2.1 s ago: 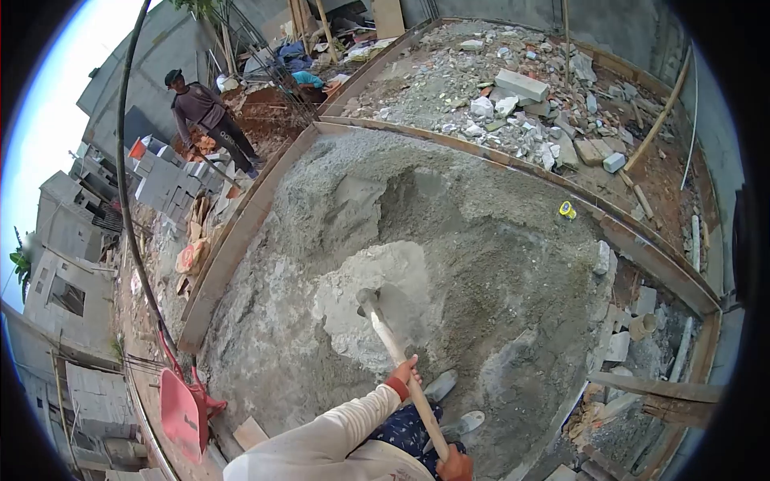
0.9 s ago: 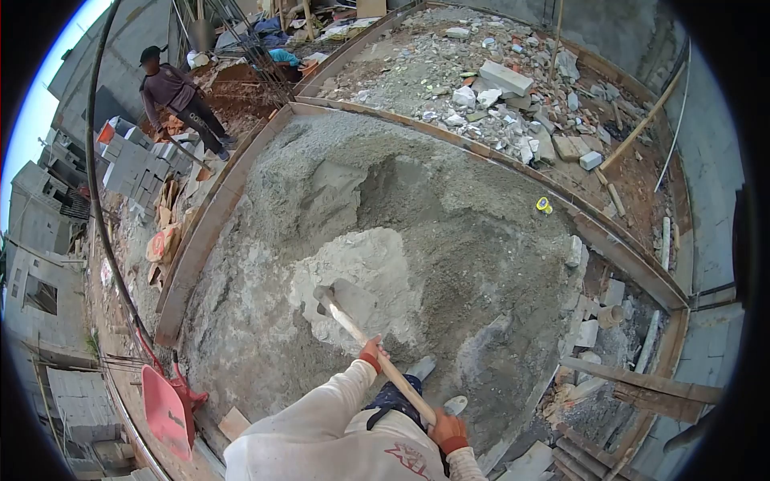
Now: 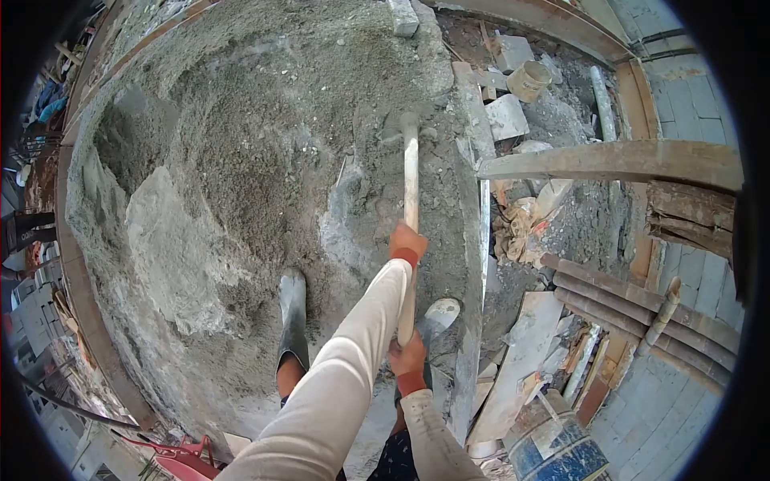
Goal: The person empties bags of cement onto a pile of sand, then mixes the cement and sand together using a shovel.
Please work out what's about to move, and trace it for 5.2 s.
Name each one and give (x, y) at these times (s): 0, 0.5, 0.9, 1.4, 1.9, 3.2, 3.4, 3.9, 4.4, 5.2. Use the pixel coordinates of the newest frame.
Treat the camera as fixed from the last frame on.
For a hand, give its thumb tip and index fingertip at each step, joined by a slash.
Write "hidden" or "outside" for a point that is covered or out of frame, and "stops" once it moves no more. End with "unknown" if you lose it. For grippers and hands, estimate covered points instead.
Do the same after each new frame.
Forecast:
wooden-handled hoe: (410, 216) (380, 252) (275, 321) (156, 198) (404, 211) (372, 333) (341, 319) (407, 210) (387, 309) (345, 61)
left hand: (418, 235)/(407, 227) (394, 266)/(392, 272) (305, 336)/(296, 336) (199, 206)/(193, 214) (411, 231)/(403, 230) (379, 352)/(373, 349) (350, 343)/(341, 336) (413, 227)/(403, 224) (392, 325)/(382, 323) (368, 65)/(356, 64)
right hand: (395, 336)/(406, 327) (347, 372)/(362, 368) (338, 444)/(347, 432) (291, 305)/(292, 294) (390, 334)/(402, 326) (343, 439)/(355, 434) (332, 438)/(343, 431) (397, 329)/(407, 317) (337, 406)/(346, 403) (350, 209)/(364, 192)

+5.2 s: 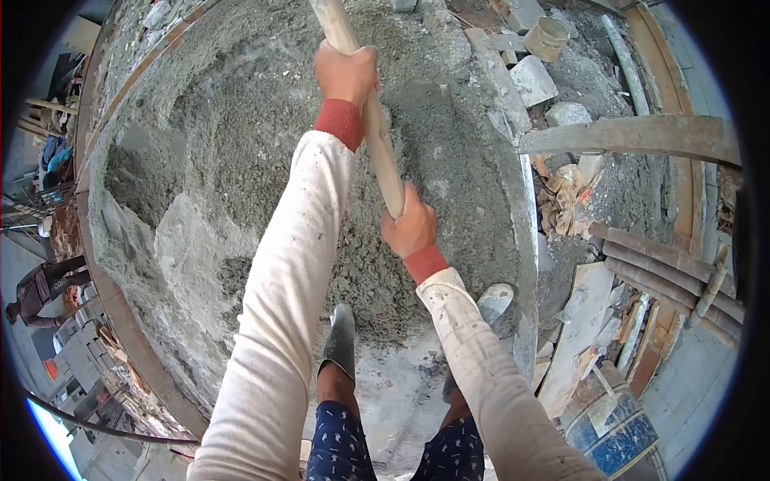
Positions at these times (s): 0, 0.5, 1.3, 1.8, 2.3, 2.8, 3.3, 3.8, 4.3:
wooden-handled hoe: (345, 48) (386, 208) (371, 157) (350, 296) (306, 277) (490, 302) (444, 381) (347, 390) (381, 329)
left hand: (374, 48)/(359, 49) (396, 222)/(386, 219) (387, 174)/(374, 171) (366, 310)/(362, 307) (328, 319)/(319, 311) (494, 319)/(482, 307) (440, 396)/(434, 389) (351, 434)/(340, 425) (383, 359)/(371, 343)
right hand: (387, 214)/(400, 192) (363, 340)/(376, 324) (379, 298)/(389, 285) (312, 410)/(326, 402) (323, 415)/(337, 408) (472, 386)/(480, 378) (407, 450)/(419, 443) (319, 479)/(330, 477) (341, 410)/(351, 400)

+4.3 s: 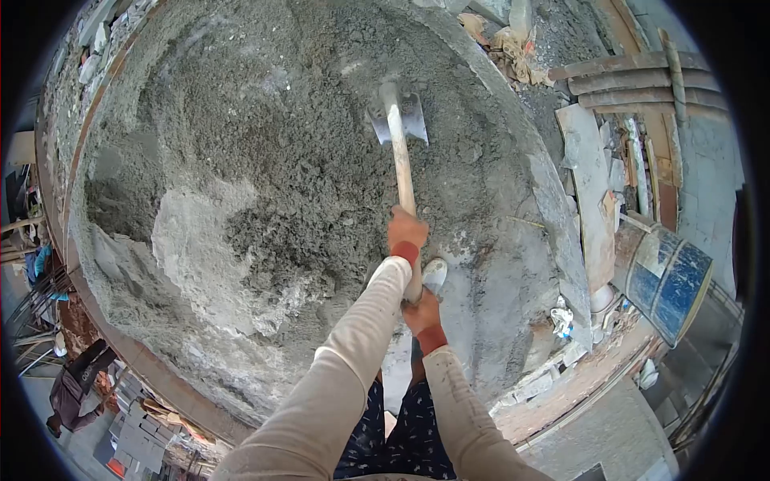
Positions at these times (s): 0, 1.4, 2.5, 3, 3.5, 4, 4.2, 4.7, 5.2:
wooden-handled hoe: (404, 186) (442, 190) (359, 357) (228, 271) (330, 240) (322, 339) (305, 363) (143, 292) (316, 306)
left hand: (420, 221)/(401, 212) (446, 234)/(428, 215) (394, 385)/(387, 377) (253, 274)/(249, 279) (349, 248)/(350, 253) (350, 354)/(346, 353) (339, 373)/(330, 372) (168, 295)/(166, 300) (338, 305)/(338, 304)
right hand: (403, 301)/(409, 286) (414, 285)/(416, 282) (382, 453)/(389, 446) (367, 351)/(371, 340) (341, 332)/(350, 321) (369, 452)/(378, 436) (391, 449)/(395, 432) (261, 355)/(255, 333) (368, 382)/(371, 373)

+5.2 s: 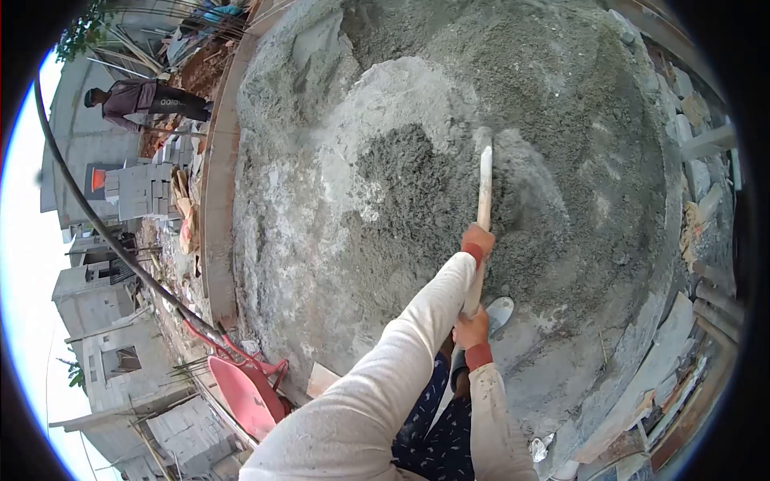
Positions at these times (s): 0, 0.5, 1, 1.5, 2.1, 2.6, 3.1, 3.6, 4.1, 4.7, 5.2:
wooden-handled hoe: (484, 216) (460, 270) (457, 268) (471, 102) (464, 237) (455, 128) (478, 237) (468, 235) (451, 296) (452, 172) (425, 287)
left hand: (489, 237)/(486, 238) (467, 293)/(459, 281) (461, 276)/(454, 282) (492, 117)/(482, 117) (465, 266)/(457, 257) (465, 154)/(455, 145) (480, 256)/(469, 240) (484, 272)/(473, 269) (453, 318)/(448, 310) (453, 193)/(442, 180) (427, 307)/(416, 299)
right hand: (455, 311)/(461, 308) (414, 273)/(423, 265) (393, 352)/(398, 351) (438, 234)/(450, 234) (410, 331)/(421, 331) (412, 237)/(431, 230) (429, 309)/(432, 310) (413, 354)/(427, 350) (391, 381)/(402, 380) (387, 270)/(397, 266) (376, 379)/(385, 382)

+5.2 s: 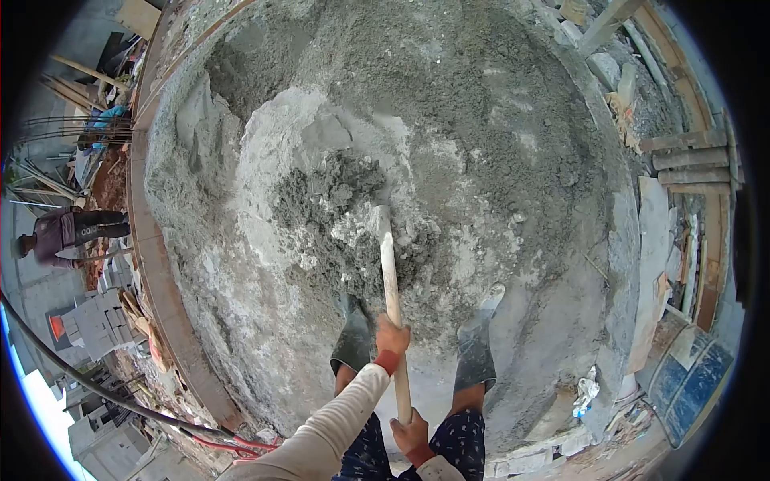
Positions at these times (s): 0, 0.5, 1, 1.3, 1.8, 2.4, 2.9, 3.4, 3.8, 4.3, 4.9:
wooden-handled hoe: (392, 307) (326, 146) (349, 173) (396, 210) (359, 162) (410, 170) (382, 241) (343, 162) (412, 257) (410, 157) (437, 234)
left hand: (405, 325)/(390, 323) (355, 182)/(339, 183) (376, 193)/(351, 192) (416, 207)/(409, 221) (397, 199)/(385, 206) (430, 193)/(407, 189) (406, 268)/(388, 265) (354, 188)/(340, 177) (430, 264)/(415, 266) (443, 180)/(427, 185) (455, 240)/(443, 251)
right hand: (391, 420)/(402, 417) (349, 306)/(361, 292) (342, 241)/(356, 239) (395, 326)/(405, 316) (379, 318)/(391, 304) (420, 270)/(431, 260) (380, 387)/(393, 379) (338, 249)/(349, 240) (425, 379)/(433, 375) (424, 312)/(436, 299) (427, 345)/(441, 336)

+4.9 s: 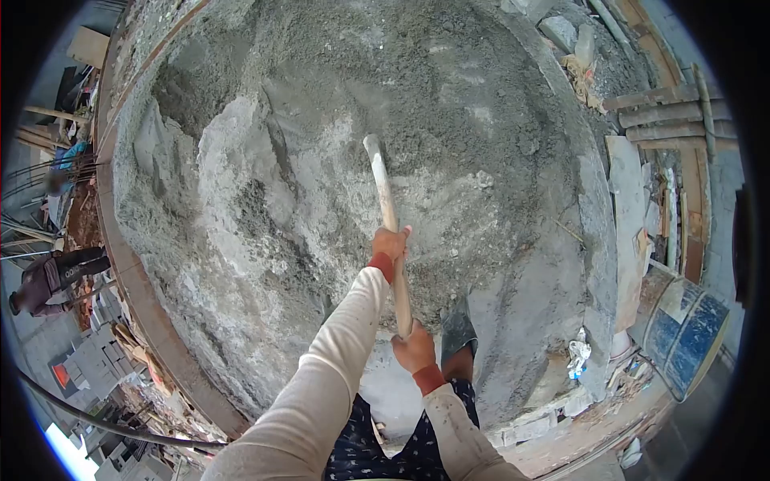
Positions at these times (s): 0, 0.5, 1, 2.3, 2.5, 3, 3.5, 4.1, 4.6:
wooden-handled hoe: (390, 226) (320, 214) (337, 192) (432, 140) (424, 187) (368, 319) (242, 141) (287, 258) (373, 330)
left hand: (410, 229)/(401, 241) (342, 241)/(325, 238) (352, 221)/(333, 214) (432, 164)/(417, 152) (430, 205)/(413, 194) (385, 359)/(373, 353) (256, 163)/(247, 163) (310, 270)/(298, 270) (402, 342)/(394, 345)
right hand: (395, 337)/(408, 326) (336, 343)/(345, 335) (327, 274)/(339, 270) (415, 215)/(424, 211) (414, 285)/(424, 278) (359, 440)/(372, 429) (248, 257)/(254, 250) (288, 352)/(295, 351) (420, 434)/(429, 428)

